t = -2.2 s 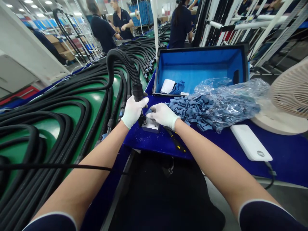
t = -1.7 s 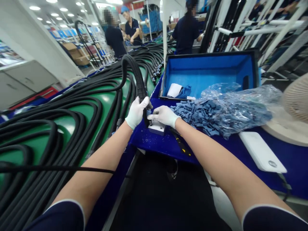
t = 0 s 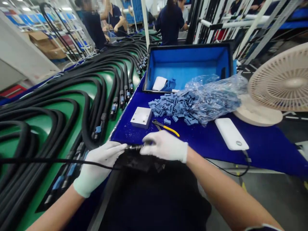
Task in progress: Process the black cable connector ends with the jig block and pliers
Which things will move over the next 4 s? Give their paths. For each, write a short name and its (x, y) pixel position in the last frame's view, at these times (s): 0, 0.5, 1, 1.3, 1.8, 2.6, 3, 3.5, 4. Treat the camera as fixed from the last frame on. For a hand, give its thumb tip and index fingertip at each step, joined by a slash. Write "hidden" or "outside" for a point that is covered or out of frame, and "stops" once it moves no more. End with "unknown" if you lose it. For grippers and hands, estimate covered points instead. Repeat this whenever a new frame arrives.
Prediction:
black corrugated hose with connector: (87, 136) (78, 124) (77, 123) (80, 122) (82, 119) (76, 131) (79, 132) (93, 111) hidden
yellow-handled pliers: (165, 129) (155, 126) (145, 132) (146, 129) (148, 128) (163, 131) stops
left hand: (121, 152)/(126, 146) (128, 126)/(129, 121) (131, 126)/(133, 120) (137, 116)/(140, 111) (136, 110)/(137, 106) (147, 140)/(154, 136) (147, 144)/(156, 140) (142, 138)/(141, 136) unknown
right hand: (143, 152)/(148, 147) (160, 134)/(155, 132) (154, 144)/(141, 139) (150, 138)/(145, 129) (156, 134)/(153, 131) (151, 147)/(152, 125) (151, 151)/(148, 126) (151, 142)/(151, 129) (166, 121)/(165, 120)

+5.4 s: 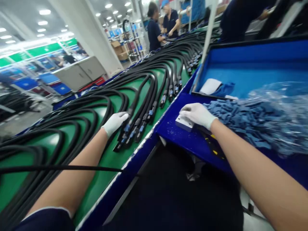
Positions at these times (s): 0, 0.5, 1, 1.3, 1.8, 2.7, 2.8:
black corrugated hose with connector: (135, 103) (135, 112) hidden hidden hidden hidden hidden
black corrugated hose with connector: hidden (93, 135) (122, 97) (142, 113) (144, 109) (150, 105) (151, 105)
yellow-handled pliers: (212, 142) (212, 142) (212, 142) (212, 142) (211, 130) (194, 136) (195, 134)
small blue plastic clip: (127, 128) (128, 139) hidden hidden hidden hidden hidden
left hand: (128, 114)/(127, 114) (89, 154)/(88, 153) (136, 114)/(133, 109) (167, 140)/(172, 137) (183, 121)/(182, 117) (195, 120)/(193, 110) (199, 115)/(202, 109)
right hand: (182, 113)/(182, 114) (175, 119)/(174, 118) (160, 151)/(156, 135) (186, 154)/(181, 143) (214, 140)/(211, 138) (196, 144)/(195, 142) (197, 144)/(196, 135)

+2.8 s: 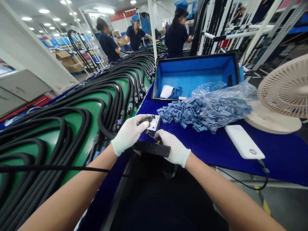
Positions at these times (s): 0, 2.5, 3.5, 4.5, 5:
black corrugated hose with connector: (101, 124) (101, 80) (130, 79) (82, 148) (82, 148)
black corrugated hose with connector: hidden hidden hidden (55, 188) (8, 141)
yellow-handled pliers: (155, 138) (174, 141) stops
small blue plastic clip: hidden (180, 121) hidden (63, 208) (63, 208)
left hand: (149, 122)/(152, 116) (132, 103)/(132, 100) (145, 104)/(145, 101) (46, 218)/(41, 216) (46, 154)/(47, 151)
right hand: (156, 146)/(154, 139) (181, 125)/(182, 124) unknown

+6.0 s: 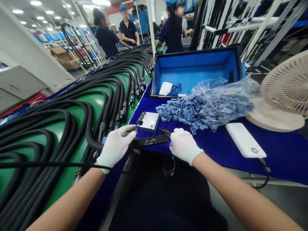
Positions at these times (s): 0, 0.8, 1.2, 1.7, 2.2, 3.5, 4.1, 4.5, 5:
black corrugated hose with connector: (90, 137) (90, 129) (92, 129) (92, 129) (98, 129) (93, 137) (107, 100) (115, 76) (123, 76)
yellow-handled pliers: (168, 133) (153, 132) (153, 133) (155, 133) (154, 130) hidden (171, 137) stops
small blue plastic clip: hidden hidden hidden hidden hidden hidden (192, 130) (182, 129) (143, 113)
left hand: (137, 131)/(138, 126) (141, 127)/(142, 122) (143, 128)/(144, 124) (148, 120)/(151, 114) (151, 119)/(152, 114) (155, 142)/(154, 122) unknown
right hand: (174, 141)/(176, 140) (154, 141)/(141, 136) (155, 142)/(143, 138) (157, 142)/(154, 136) (159, 138)/(157, 138) (159, 147)/(156, 128) (191, 131)/(196, 132) (181, 132)/(179, 128) (143, 116)/(146, 118)

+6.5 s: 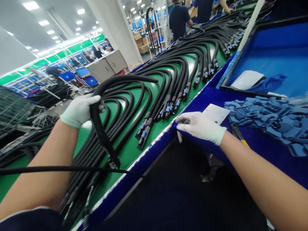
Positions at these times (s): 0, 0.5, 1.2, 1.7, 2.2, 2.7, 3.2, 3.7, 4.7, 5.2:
black corrugated hose with connector: (95, 106) (126, 112) (172, 108) (171, 101) (177, 99) (178, 101) (179, 101) (174, 97) (185, 104) (192, 101)
yellow-handled pliers: (240, 137) (240, 137) (240, 137) (249, 132) (228, 127) (221, 132) (221, 130) (221, 128) (251, 150) (251, 150)
left hand: (101, 99)/(102, 101) (131, 122)/(128, 124) (195, 143)/(200, 140) (217, 117)/(212, 112) (225, 116)/(223, 112) (245, 118)/(240, 104) (238, 114)/(233, 107) (240, 110)/(235, 106) (238, 139)/(244, 136) (232, 137)/(225, 137)
right hand: (180, 125)/(177, 123) (181, 139)/(177, 138) (228, 166)/(215, 147) (252, 143)/(251, 139) (240, 145)/(231, 131) (236, 146)/(229, 141) unknown

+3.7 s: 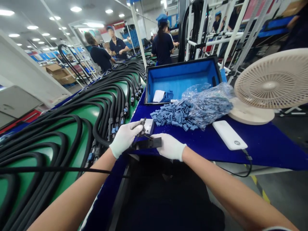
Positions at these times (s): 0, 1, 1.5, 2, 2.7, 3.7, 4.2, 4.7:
black corrugated hose with connector: (95, 133) (104, 136) (109, 132) (98, 89) (118, 85) (82, 155) (83, 164) (83, 164)
yellow-handled pliers: (150, 137) (169, 141) stops
small blue plastic clip: hidden hidden hidden (173, 120) hidden (65, 212) (60, 225) (60, 225)
left hand: (143, 124)/(144, 121) (151, 142)/(154, 138) (147, 143)/(147, 144) (127, 110)/(125, 108) (137, 109)/(137, 108) (77, 181)/(78, 177) unknown
right hand: (159, 144)/(154, 145) (155, 147)/(152, 131) (155, 143)/(158, 133) (174, 122)/(175, 121) unknown

